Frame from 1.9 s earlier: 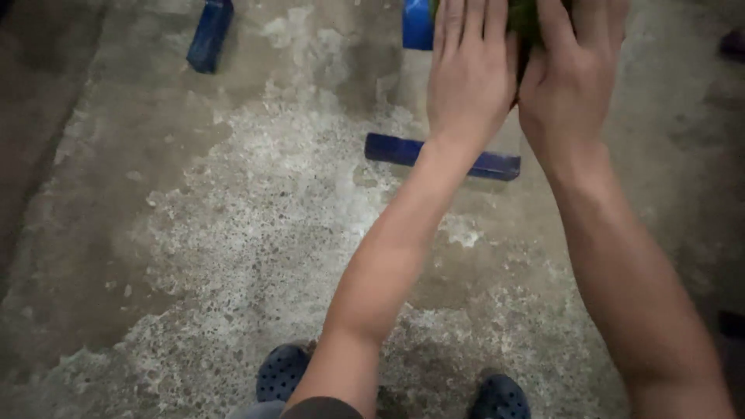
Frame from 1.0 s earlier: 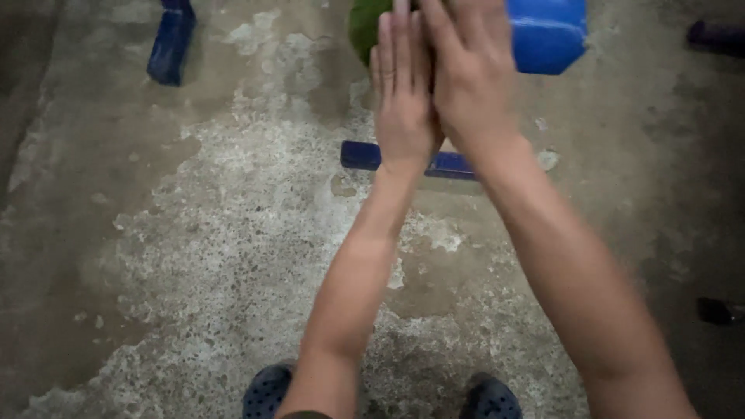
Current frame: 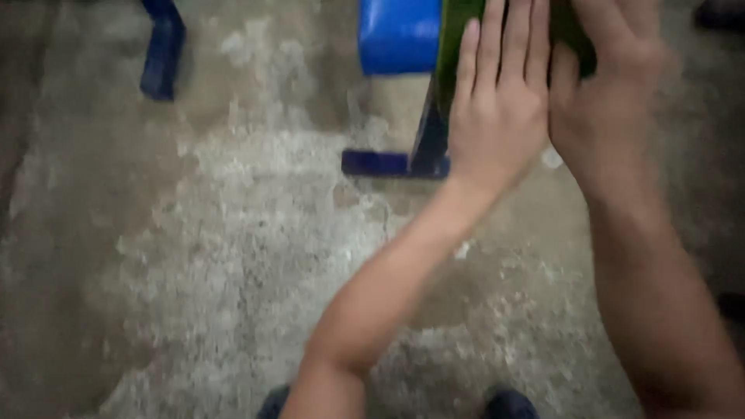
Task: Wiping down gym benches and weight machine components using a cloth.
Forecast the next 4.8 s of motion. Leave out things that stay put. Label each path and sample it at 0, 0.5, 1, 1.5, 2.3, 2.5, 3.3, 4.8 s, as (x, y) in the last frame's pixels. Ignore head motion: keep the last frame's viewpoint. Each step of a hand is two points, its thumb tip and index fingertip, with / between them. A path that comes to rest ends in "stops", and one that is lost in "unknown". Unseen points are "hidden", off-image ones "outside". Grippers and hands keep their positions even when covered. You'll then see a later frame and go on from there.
green cloth: (530, 29) outside outside outside outside outside outside outside
left hand: (530, 64)/outside (488, 9)/outside outside outside outside outside outside outside
right hand: (563, 49)/outside outside outside outside outside outside outside outside

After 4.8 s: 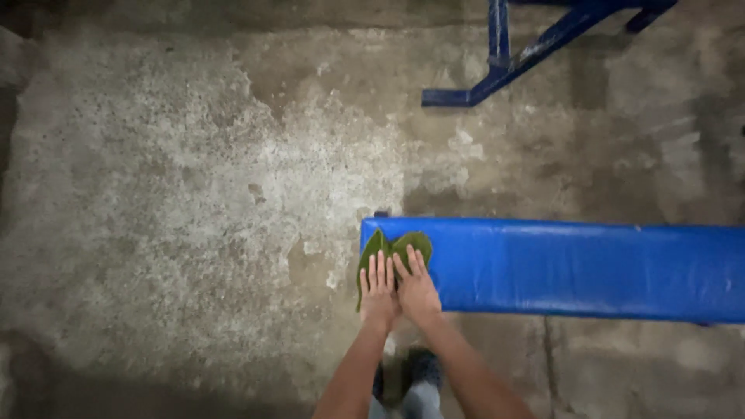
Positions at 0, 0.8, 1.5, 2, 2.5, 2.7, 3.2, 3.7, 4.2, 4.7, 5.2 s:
green cloth: (392, 258) (392, 263) (398, 263) (405, 253) (443, 242) (431, 239) (449, 259) (430, 277) (483, 279) (440, 263) (462, 246)
left hand: (396, 287)/(387, 257) (397, 289)/(387, 260) (406, 291)/(395, 262) (408, 282)/(401, 250) (446, 264)/(436, 232) (428, 265)/(425, 231) (453, 289)/(443, 258) (439, 308)/(432, 277) (480, 306)/(476, 280) (448, 286)/(438, 262) (462, 270)/(457, 244)
right hand: (398, 287)/(398, 269) (396, 292)/(395, 265) (409, 292)/(407, 272) (406, 279)/(405, 255) (448, 263)/(445, 237) (430, 257)/(430, 232) (453, 286)/(453, 264) (442, 303)/(439, 284) (481, 306)/(483, 279) (450, 288)/(446, 262) (464, 267)/(465, 241)

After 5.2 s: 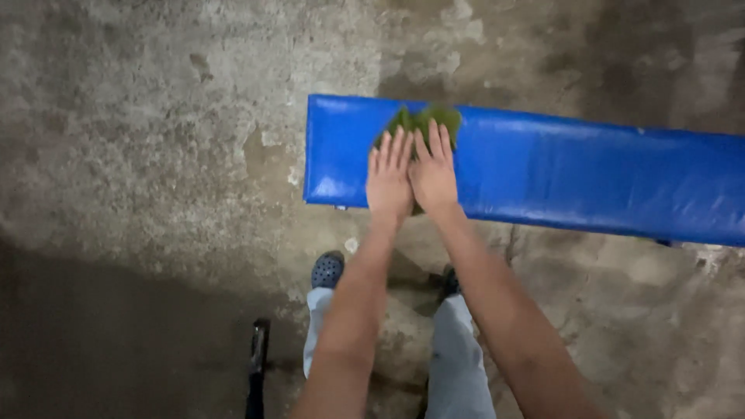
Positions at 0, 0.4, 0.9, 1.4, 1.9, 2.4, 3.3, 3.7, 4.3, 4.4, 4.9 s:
green cloth: (416, 137) (455, 133) (406, 157) (478, 173) (507, 139) (490, 122) (618, 141) (661, 176) (509, 177) (524, 183) (498, 178)
left hand: (413, 167)/(410, 135) (457, 161)/(451, 125) (416, 183)/(404, 156) (472, 202)/(471, 173) (511, 163)/(505, 131) (497, 143)/(491, 114) (627, 157)/(626, 126) (652, 201)/(657, 171) (518, 205)/(507, 182) (528, 211)/(515, 186) (509, 206)/(497, 181)
right hand: (416, 164)/(419, 131) (461, 161)/(463, 127) (420, 184)/(413, 153) (482, 198)/(478, 169) (511, 165)/(512, 132) (497, 141)/(495, 111) (622, 162)/(626, 130) (657, 201)/(664, 174) (519, 211)/(514, 184) (536, 214)/(530, 188) (507, 207)/(501, 181)

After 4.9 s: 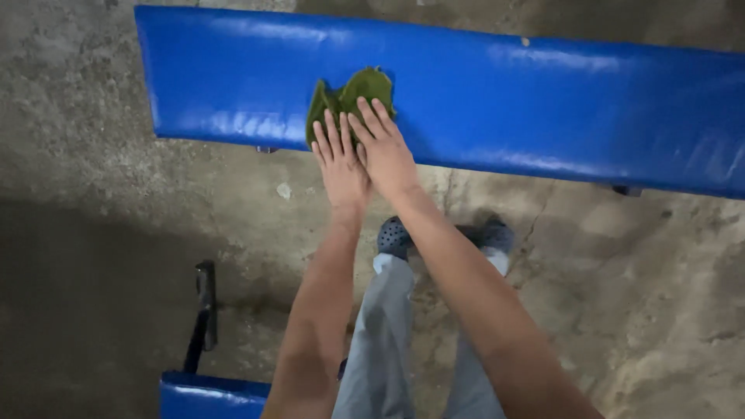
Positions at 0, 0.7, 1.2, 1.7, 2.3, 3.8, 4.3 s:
green cloth: (349, 108) (530, 94) (563, 95) (590, 81) (628, 93) (704, 131) (712, 118)
left hand: (366, 142)/(348, 112) (527, 127)/(529, 87) (561, 130)/(563, 89) (592, 96)/(598, 56) (626, 116)/(636, 76) (688, 159)/(708, 119) (703, 143)/(713, 103)
right hand: (365, 143)/(353, 112) (527, 130)/(539, 87) (564, 133)/(576, 90) (590, 99)/(610, 58) (629, 116)/(648, 77) (699, 163)/(723, 127) (710, 144)/(733, 106)

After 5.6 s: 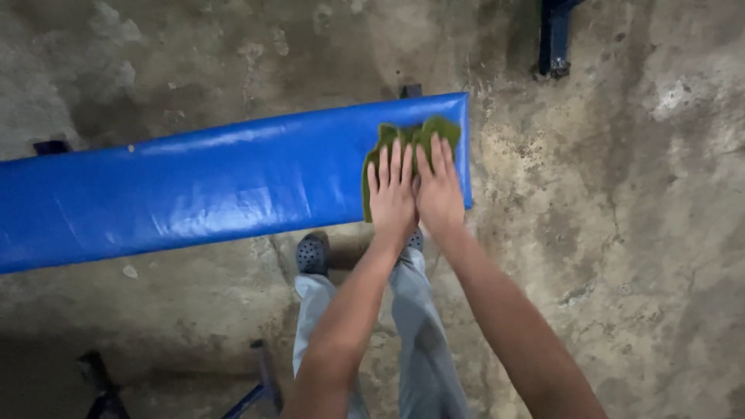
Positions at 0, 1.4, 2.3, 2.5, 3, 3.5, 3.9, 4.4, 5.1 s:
green cloth: (410, 155) (434, 175) (456, 271) (465, 262) (454, 218) (419, 174) stops
left hand: (418, 177)/(408, 145) (434, 204)/(434, 173) (459, 299)/(450, 275) (474, 293)/(462, 270) (468, 245)/(446, 235) (431, 192)/(420, 181) (429, 188)/(415, 179) (431, 179)/(418, 169) (434, 183)/(421, 172)
right hand: (420, 178)/(420, 146) (451, 209)/(447, 175) (469, 295)/(464, 270) (479, 286)/(470, 262) (470, 224)/(458, 208) (434, 184)/(419, 171) (428, 181)/(414, 171) (431, 176)/(414, 167) (431, 176)/(418, 167)

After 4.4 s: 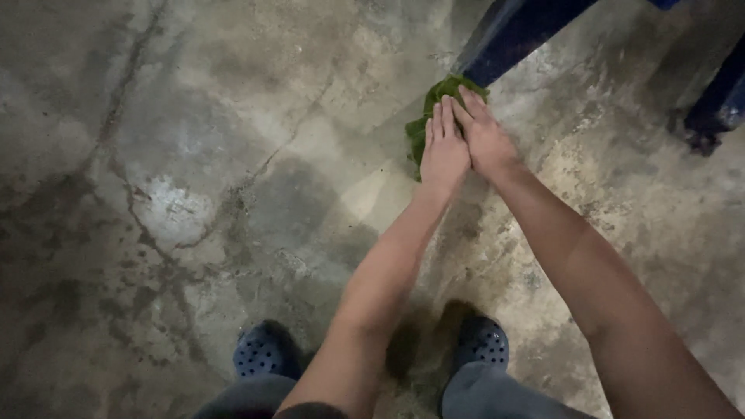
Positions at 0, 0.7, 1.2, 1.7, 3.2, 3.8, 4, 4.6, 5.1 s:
green cloth: (442, 116) (443, 112) (437, 136) (530, 25) (511, 15) (471, 92) (464, 92) (422, 130) (434, 103)
left hand: (456, 141)/(450, 108) (457, 147)/(453, 113) (455, 176)/(443, 137) (529, 109)/(518, 54) (531, 83)/(515, 24) (469, 130)/(460, 93) (468, 139)/(452, 103) (446, 171)/(432, 138) (454, 144)/(440, 114)
right hand: (462, 131)/(449, 96) (462, 133)/(455, 102) (463, 153)/(454, 126) (533, 84)/(528, 51) (539, 67)/(530, 28) (477, 122)/(462, 93) (468, 133)/(456, 98) (437, 157)/(430, 121) (449, 118)/(439, 94)

